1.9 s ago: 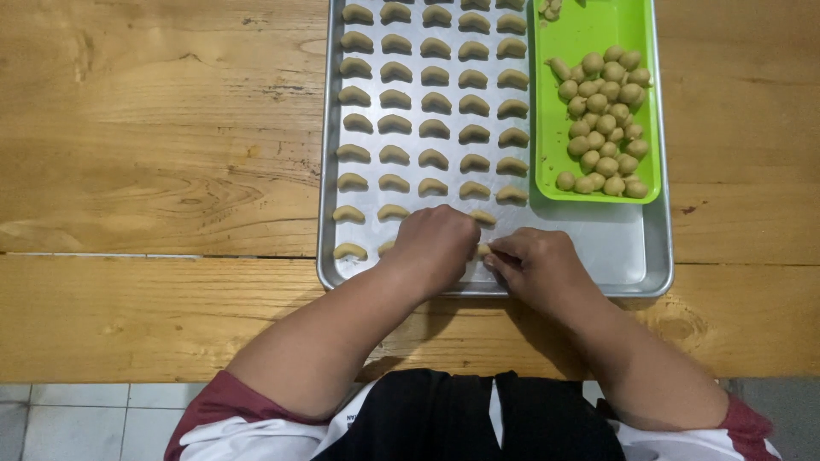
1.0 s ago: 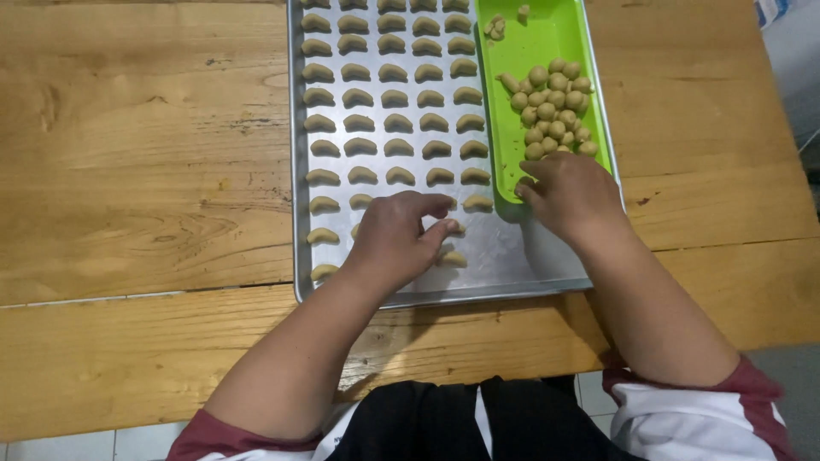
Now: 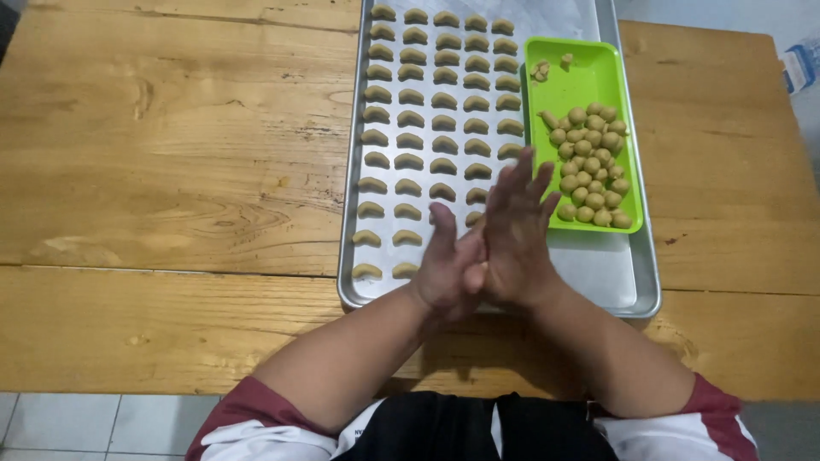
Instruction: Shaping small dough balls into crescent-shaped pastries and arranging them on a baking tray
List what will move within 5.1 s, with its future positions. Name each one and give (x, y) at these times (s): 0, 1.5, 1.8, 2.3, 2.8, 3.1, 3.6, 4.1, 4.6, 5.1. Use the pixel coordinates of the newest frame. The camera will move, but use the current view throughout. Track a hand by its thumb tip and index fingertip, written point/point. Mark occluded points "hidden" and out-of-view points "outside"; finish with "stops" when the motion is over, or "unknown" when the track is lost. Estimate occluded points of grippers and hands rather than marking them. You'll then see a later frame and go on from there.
small dough piece: hidden hidden hidden hidden hidden (474, 277) (477, 268) (470, 260) (472, 264) (474, 268)
left hand: (417, 211)/(527, 187) (442, 212)/(541, 204) (436, 225)/(522, 203) (439, 226)/(519, 192) (430, 212)/(511, 192) (434, 223)/(521, 189) (423, 202)/(524, 181) (416, 196)/(491, 188) (421, 199)/(490, 209) (424, 190)/(495, 205)
right hand: (461, 305)/(492, 179) (450, 289)/(528, 190) (472, 292)/(542, 179) (478, 282)/(546, 168) (468, 306)/(521, 186) (480, 281)/(535, 169) (502, 290)/(530, 169) (468, 279)/(474, 245) (479, 275)/(464, 269) (487, 283)/(463, 276)

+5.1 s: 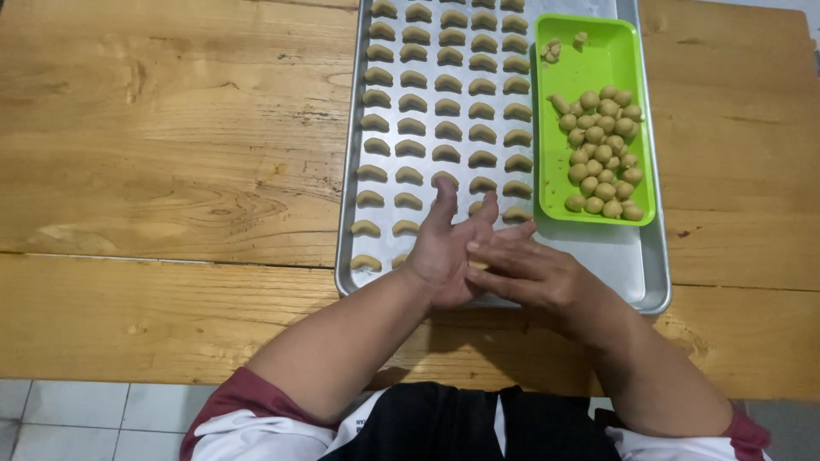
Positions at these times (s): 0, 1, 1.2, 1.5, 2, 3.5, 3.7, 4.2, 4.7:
small dough piece: (478, 264) (489, 276) hidden hidden hidden hidden (503, 280) hidden hidden
left hand: (427, 181)/(502, 197) (434, 189)/(520, 194) (417, 187)/(490, 206) (443, 284)/(515, 205) (444, 214)/(534, 195) (449, 224)/(532, 193) (453, 226)/(538, 189) (453, 217)/(546, 204) (444, 228)/(551, 194)
right hand: (490, 280)/(465, 273) (502, 291)/(481, 202) (439, 356)/(444, 235) (461, 334)/(494, 211) (454, 353)/(509, 222) (445, 375)/(506, 247) (466, 308)/(570, 190) (443, 339)/(525, 222) (444, 364)/(511, 240)

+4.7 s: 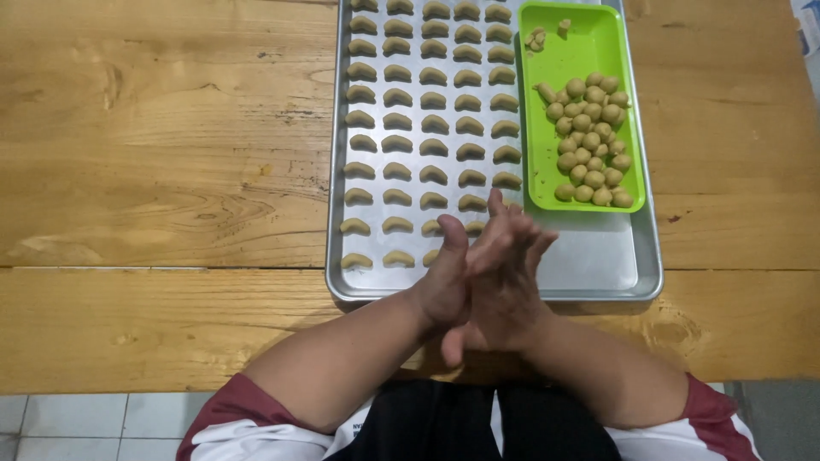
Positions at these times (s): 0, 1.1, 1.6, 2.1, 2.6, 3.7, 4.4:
left hand: (432, 220)/(541, 183) (453, 218)/(548, 191) (438, 224)/(540, 191) (440, 251)/(506, 186) (439, 236)/(503, 185) (403, 195)/(481, 168) (499, 230)/(499, 189)
right hand: (439, 358)/(502, 231) (441, 342)/(519, 215) (437, 371)/(495, 230) (474, 321)/(530, 177) (486, 297)/(550, 161) (472, 273)/(479, 247) (491, 262)/(484, 271)

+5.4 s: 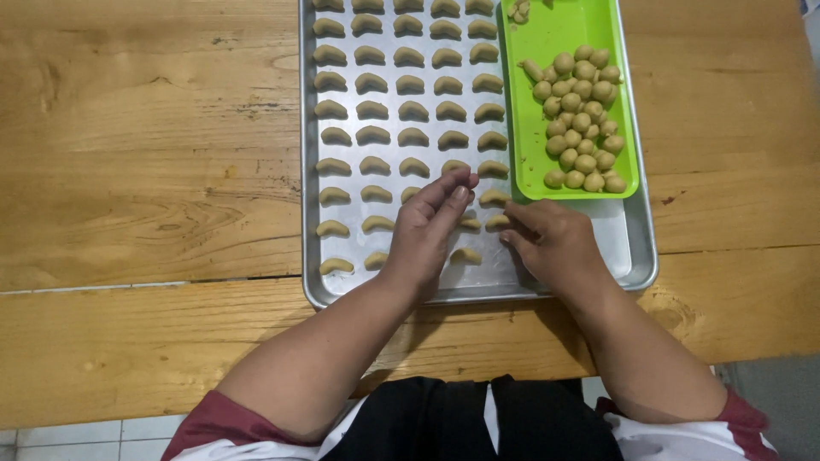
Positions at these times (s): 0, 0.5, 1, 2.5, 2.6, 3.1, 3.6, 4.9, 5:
small dough piece: (555, 179) (555, 179) (552, 177) hidden hidden hidden hidden hidden (456, 274)
left hand: (465, 187)/(467, 168) (464, 186)/(469, 169) (466, 186)/(470, 166) (392, 218)/(499, 178) (409, 213)/(507, 181) (404, 220)/(508, 196) (392, 236)/(516, 165) (402, 223)/(498, 171) (391, 214)/(498, 167)
right hand: (507, 233)/(505, 208) (549, 204)/(549, 191) (557, 183)/(548, 171) (441, 237)/(511, 167) (438, 269)/(505, 180) (421, 365)/(465, 217) (447, 297)/(513, 161) (437, 342)/(476, 190) (465, 318)/(493, 164)

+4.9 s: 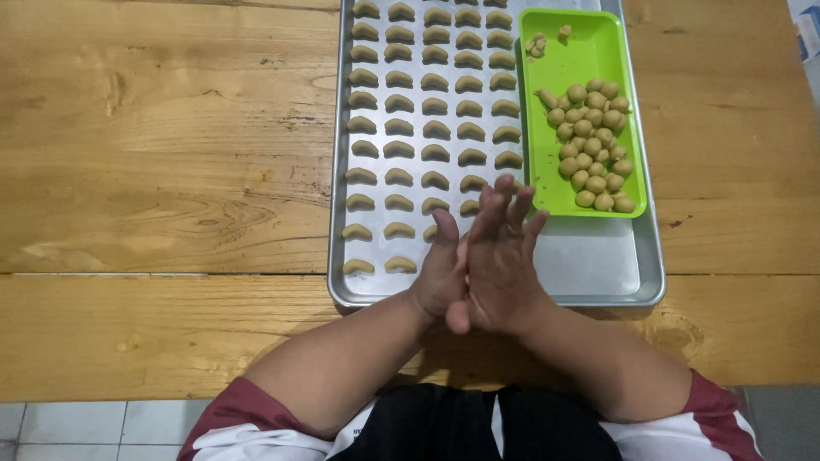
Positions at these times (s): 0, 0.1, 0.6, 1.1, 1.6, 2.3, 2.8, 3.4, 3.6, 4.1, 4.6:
small dough piece: hidden (477, 270) (485, 267) (516, 265) (541, 264) (510, 264) (517, 262) stops
left hand: (431, 218)/(518, 178) (421, 210)/(518, 175) (448, 206)/(484, 174) (523, 255)/(507, 194) (436, 182)/(448, 149) (440, 178)/(455, 149) (287, 123)/(325, 96) (406, 169)/(401, 150) (352, 148)/(342, 127) (355, 149)/(330, 126) (532, 229)/(524, 209)
right hand: (456, 333)/(498, 194) (484, 308)/(514, 171) (490, 276)/(481, 258) (512, 274)/(514, 295) (548, 264)/(548, 242) (519, 264)/(520, 246) (530, 252)/(534, 238) (553, 226)/(554, 216) (550, 229)/(552, 218) (561, 227)/(576, 214) (594, 210)/(596, 209)

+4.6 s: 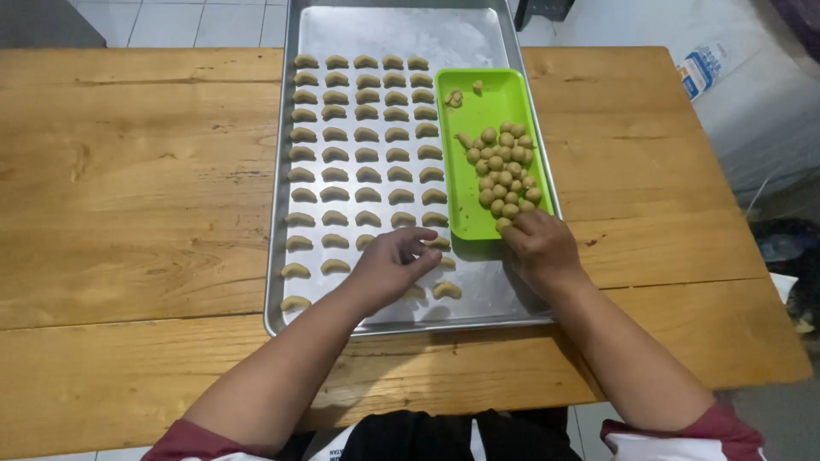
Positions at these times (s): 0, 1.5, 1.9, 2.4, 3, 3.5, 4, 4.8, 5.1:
green plastic tray of dough balls: (493, 152) (512, 160) (496, 153) (490, 149) (492, 137) (492, 137) (492, 137) (487, 109) (485, 107)
left hand: (437, 254)/(435, 237) (480, 330)/(469, 300) (458, 331)/(460, 319) (440, 330)/(440, 331) (395, 333)/(409, 336) (395, 329)/(401, 334) (390, 337)/(402, 335) (399, 325)/(401, 329) (421, 315)/(419, 305)
right hand: (509, 235)/(509, 234) (563, 181)/(543, 194) (535, 184)/(536, 186) (506, 247)/(501, 233) (478, 277)/(496, 285) (471, 280)/(481, 282) (467, 265)/(479, 267) (513, 197)/(512, 199) (494, 167)/(501, 163)

